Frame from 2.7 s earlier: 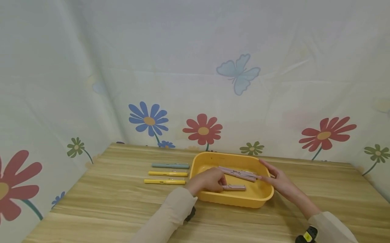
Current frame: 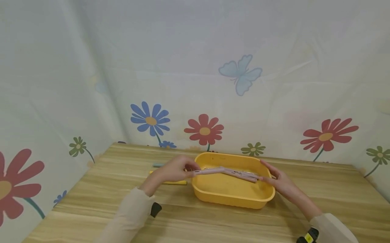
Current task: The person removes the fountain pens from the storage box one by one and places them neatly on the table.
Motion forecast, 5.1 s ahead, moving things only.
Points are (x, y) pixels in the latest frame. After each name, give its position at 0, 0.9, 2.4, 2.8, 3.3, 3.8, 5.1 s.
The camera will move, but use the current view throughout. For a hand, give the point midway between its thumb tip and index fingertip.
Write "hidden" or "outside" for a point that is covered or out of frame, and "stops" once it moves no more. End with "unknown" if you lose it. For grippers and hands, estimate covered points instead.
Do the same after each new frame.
pink fountain pen: (202, 172) (177, 177) (165, 190) stops
left hand: (194, 173) (168, 178) (158, 189) (157, 189) (157, 189) (158, 189) (201, 176)

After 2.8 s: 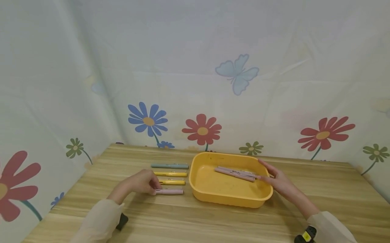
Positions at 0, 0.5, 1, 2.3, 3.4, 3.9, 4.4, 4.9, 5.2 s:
left hand: (155, 190) (155, 190) (156, 189) (199, 176) (230, 189) (228, 195) (227, 189) (221, 173) (222, 178)

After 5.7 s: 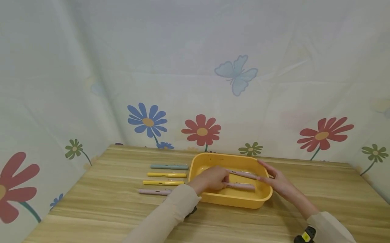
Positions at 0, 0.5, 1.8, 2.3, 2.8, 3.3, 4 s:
pink fountain pen: (235, 185) (233, 181) (194, 176) (178, 183) (165, 194) (159, 203) (158, 204)
left hand: (222, 183) (220, 179) (182, 177) (167, 184) (157, 192) (152, 200) (151, 202)

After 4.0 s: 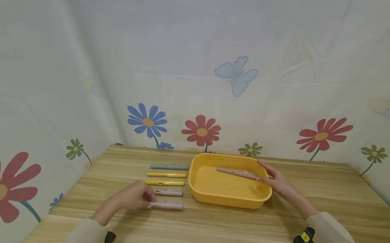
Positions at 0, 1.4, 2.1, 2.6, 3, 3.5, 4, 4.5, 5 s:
pink fountain pen: (236, 173) (236, 173) (236, 173) (236, 173) (236, 173) (236, 173) (237, 173) (236, 175) (233, 181)
left hand: (151, 203) (151, 200) (174, 186) (196, 180) (212, 174) (227, 170) (233, 172) (225, 175) (223, 179)

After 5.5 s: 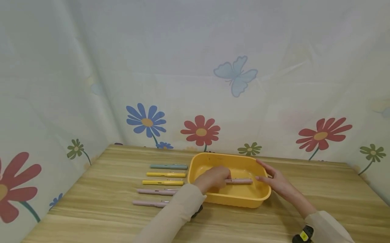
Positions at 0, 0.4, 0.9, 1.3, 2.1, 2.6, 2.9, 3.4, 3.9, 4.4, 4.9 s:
pink fountain pen: (232, 182) (231, 176) (225, 173) (214, 172) (186, 183) (166, 196) (161, 207) (156, 216) (152, 219) stops
left hand: (222, 182) (221, 177) (213, 174) (202, 174) (174, 184) (157, 196) (153, 206) (148, 214) (145, 216) stops

